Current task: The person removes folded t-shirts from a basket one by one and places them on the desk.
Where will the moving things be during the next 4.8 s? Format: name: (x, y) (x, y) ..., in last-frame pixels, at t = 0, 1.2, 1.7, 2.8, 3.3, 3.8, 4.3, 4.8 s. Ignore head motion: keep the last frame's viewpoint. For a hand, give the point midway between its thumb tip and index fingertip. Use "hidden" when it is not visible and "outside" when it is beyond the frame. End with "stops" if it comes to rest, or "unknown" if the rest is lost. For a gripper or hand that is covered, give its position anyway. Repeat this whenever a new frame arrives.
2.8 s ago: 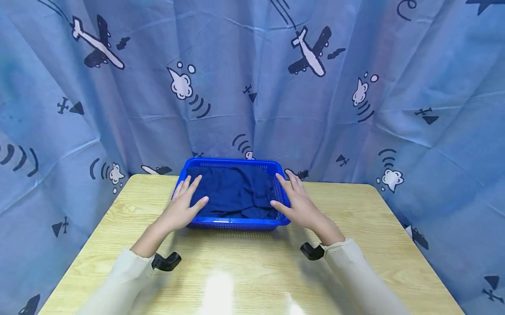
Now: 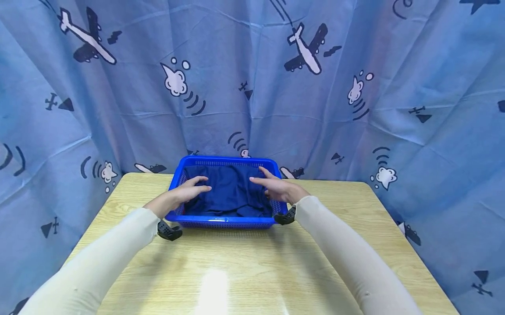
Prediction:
navy blue t-shirt: (229, 190) (229, 187) (233, 179) (272, 177) (294, 178) (313, 181) (333, 184) (334, 189)
left hand: (218, 182) (214, 180) (215, 170) (249, 164) (274, 166) (295, 168) (311, 169) (311, 178)
right hand: (264, 173) (261, 176) (270, 165) (307, 163) (327, 166) (344, 168) (358, 170) (361, 179)

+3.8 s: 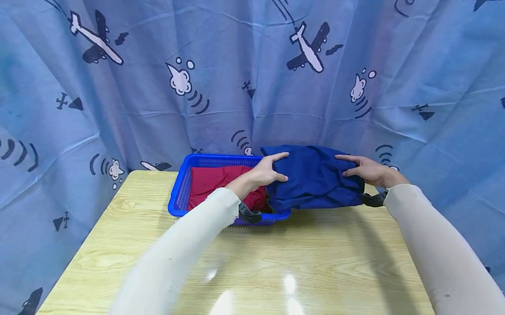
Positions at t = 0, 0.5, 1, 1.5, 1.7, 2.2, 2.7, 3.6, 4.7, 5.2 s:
navy blue t-shirt: (313, 177) (334, 179) (335, 183) (331, 193) (331, 194) (324, 198) stops
left hand: (297, 165) (313, 167) (313, 176) (313, 186) (311, 187) (312, 182) (305, 181) (269, 182) (226, 184) (217, 182)
right hand: (346, 165) (360, 167) (363, 177) (362, 188) (360, 191) (358, 185) (334, 172) (302, 173) (271, 180) (266, 181)

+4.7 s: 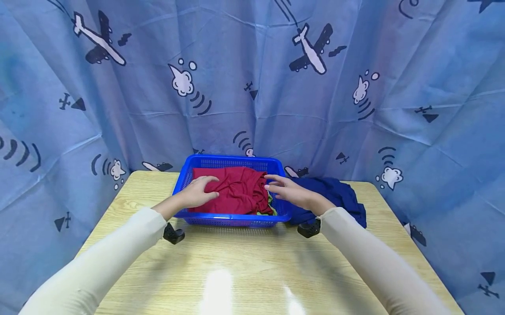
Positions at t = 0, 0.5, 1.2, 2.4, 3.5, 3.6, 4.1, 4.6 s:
left hand: (228, 186) (218, 183) (215, 183) (218, 174) (229, 190) (228, 190) unknown
right hand: (273, 181) (267, 182) (264, 184) (262, 179) (255, 183) (256, 182) (252, 184) (246, 185)

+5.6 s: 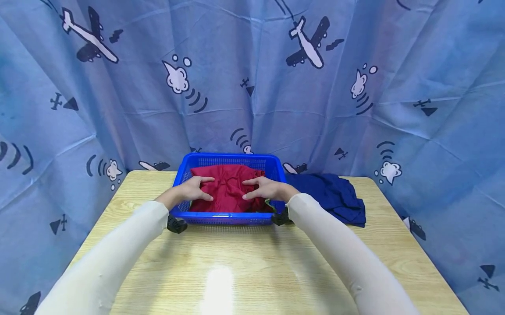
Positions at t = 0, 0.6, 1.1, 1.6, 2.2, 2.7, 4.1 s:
red t-shirt: (228, 187) (228, 188) (228, 188) (229, 184) (234, 180) (238, 174) (276, 178)
left hand: (223, 188) (224, 187) (220, 186) (218, 180) (221, 170) (224, 165) (253, 170)
right hand: (251, 190) (251, 189) (255, 189) (260, 179) (266, 170) (272, 162) (311, 163)

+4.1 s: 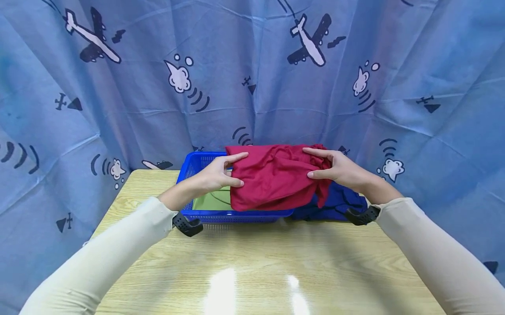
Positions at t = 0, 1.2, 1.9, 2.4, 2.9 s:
red t-shirt: (278, 177) (323, 184) (358, 201) (372, 214) (380, 231)
left hand: (255, 168) (297, 175) (330, 195) (342, 207) (353, 225)
right hand: (312, 161) (359, 169) (392, 184) (402, 195) (409, 213)

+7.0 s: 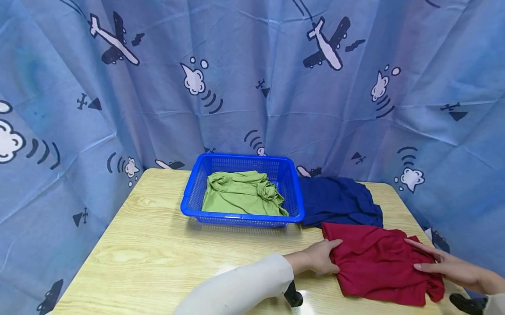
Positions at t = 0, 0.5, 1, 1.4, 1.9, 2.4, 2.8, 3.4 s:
left hand: (349, 253) (339, 248) (293, 222) (260, 197) (233, 183) (230, 186) (231, 186) (235, 194)

